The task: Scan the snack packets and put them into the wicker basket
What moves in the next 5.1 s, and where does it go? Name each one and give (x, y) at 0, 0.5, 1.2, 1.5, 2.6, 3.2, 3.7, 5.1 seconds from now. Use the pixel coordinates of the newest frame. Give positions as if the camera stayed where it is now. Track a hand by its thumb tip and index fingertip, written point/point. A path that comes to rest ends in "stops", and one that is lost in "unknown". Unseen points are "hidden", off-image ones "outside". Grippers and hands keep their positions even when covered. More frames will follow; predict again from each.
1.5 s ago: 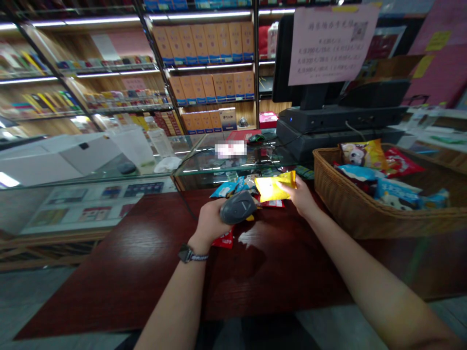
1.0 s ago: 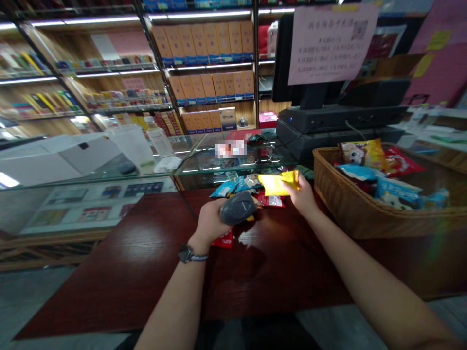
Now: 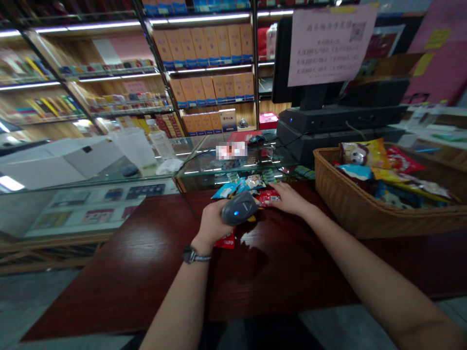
red snack packet: (268, 197) (279, 216) (283, 185) (284, 184) (384, 187) stops
blue snack packet: (250, 183) (250, 183) (250, 183) (250, 183) (247, 184) (262, 172) (270, 168) (383, 159)
yellow snack packet: hidden hidden (256, 203) (256, 203) (256, 203) (256, 203) (256, 203) (264, 186)
right hand: (271, 200)/(269, 183) (284, 221)/(284, 209) (281, 182)/(283, 178) (283, 181)/(285, 177) (263, 190)/(250, 176) (272, 176)/(270, 173) (278, 171)/(278, 167) (269, 185)/(265, 184)

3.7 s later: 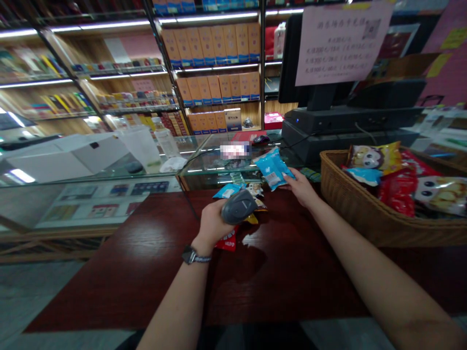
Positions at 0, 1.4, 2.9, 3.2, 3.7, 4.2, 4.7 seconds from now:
gray handheld barcode scanner: (239, 207) (235, 204) (243, 209) (242, 208) (230, 201) (231, 202) (236, 206)
blue snack packet: (274, 169) (398, 165) stops
yellow snack packet: (260, 203) (267, 187) hidden (394, 179) stops
blue snack packet: (254, 189) (254, 189) (254, 189) (254, 189) (250, 189) (264, 189) (276, 188)
left hand: (238, 217)/(235, 212) (234, 214)/(233, 206) (242, 218)/(240, 213) (241, 219)/(240, 212) (231, 211)/(229, 200) (231, 211)/(229, 201) (236, 215)/(236, 206)
right hand: (283, 172)/(283, 169) (273, 186)/(269, 185) unknown

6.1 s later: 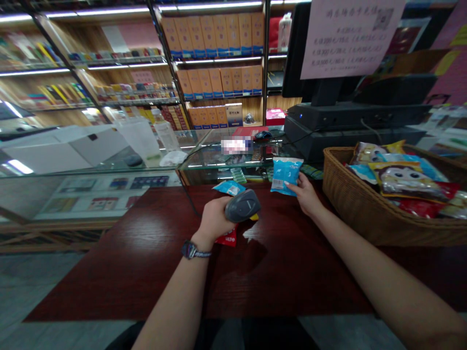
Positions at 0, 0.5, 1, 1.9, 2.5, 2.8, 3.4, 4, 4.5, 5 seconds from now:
gray handheld barcode scanner: (242, 206) (244, 206) (240, 201) (204, 186) (209, 187) (211, 187) (222, 192) stops
blue snack packet: (286, 176) hidden hidden (444, 169) stops
blue snack packet: (229, 188) (229, 188) (229, 188) (229, 188) (228, 191) (240, 188) (255, 167) (259, 194) (267, 196) (261, 171)
red snack packet: (227, 237) (227, 237) (227, 237) (222, 230) (241, 219) stops
left hand: (240, 215)/(240, 209) (241, 214)/(241, 209) (237, 212)/(236, 206) (210, 193)/(203, 196) (214, 194)/(207, 194) (215, 196)/(208, 194) (224, 201)/(219, 194) stops

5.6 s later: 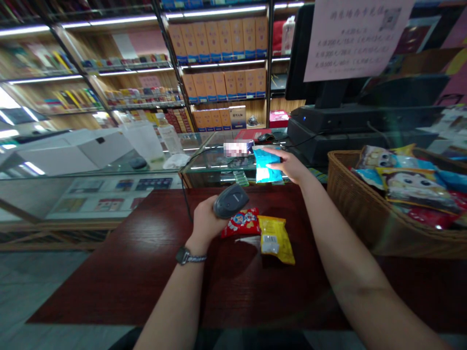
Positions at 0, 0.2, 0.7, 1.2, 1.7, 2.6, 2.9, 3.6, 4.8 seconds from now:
blue snack packet: (268, 165) (269, 164) (271, 162) (308, 126) (418, 168) stops
yellow snack packet: (276, 239) (276, 239) (276, 239) (276, 239) (276, 239) (274, 178) (279, 174) (381, 155) (358, 164)
red snack packet: (242, 223) (242, 223) (242, 223) (242, 223) (242, 223) (242, 223) (242, 223) (242, 223) (262, 176)
left hand: (232, 212)/(228, 203) (233, 212)/(229, 204) (234, 213)/(230, 205) (230, 212)/(229, 207) (230, 211)/(228, 206) (234, 217)/(234, 211) (234, 217)/(235, 210) (234, 216)/(233, 211) (229, 209)/(228, 205)
right hand: (268, 168)/(263, 149) (270, 167)/(263, 148) (271, 164)/(264, 146) (304, 140)/(299, 122) (287, 178)/(284, 169) (271, 175)/(276, 171) (275, 171)/(281, 167) (323, 157)/(332, 154) (262, 170)/(263, 157)

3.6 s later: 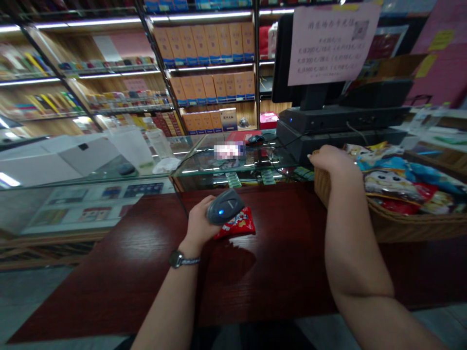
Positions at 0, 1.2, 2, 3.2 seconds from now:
yellow snack packet: (358, 153) (339, 161) (339, 161) hidden
red snack packet: (238, 224) (252, 177) (263, 167) (352, 154)
right hand: (309, 156)/(317, 153) (252, 171)/(253, 158) (265, 173)/(256, 155) (314, 151)/(323, 148)

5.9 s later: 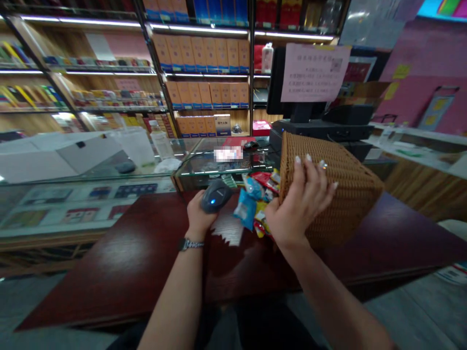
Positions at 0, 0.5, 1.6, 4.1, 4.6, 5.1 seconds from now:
gray handheld barcode scanner: (216, 195) hidden (198, 196) (199, 201) (199, 201) (191, 201)
brown wicker basket: (330, 189) (268, 196) (307, 137) (353, 186) stops
right hand: (272, 195)/(281, 160) (214, 224)/(197, 206) (337, 163)/(360, 121) (293, 270)/(305, 229) (253, 242)/(252, 213) (219, 283)/(207, 253)

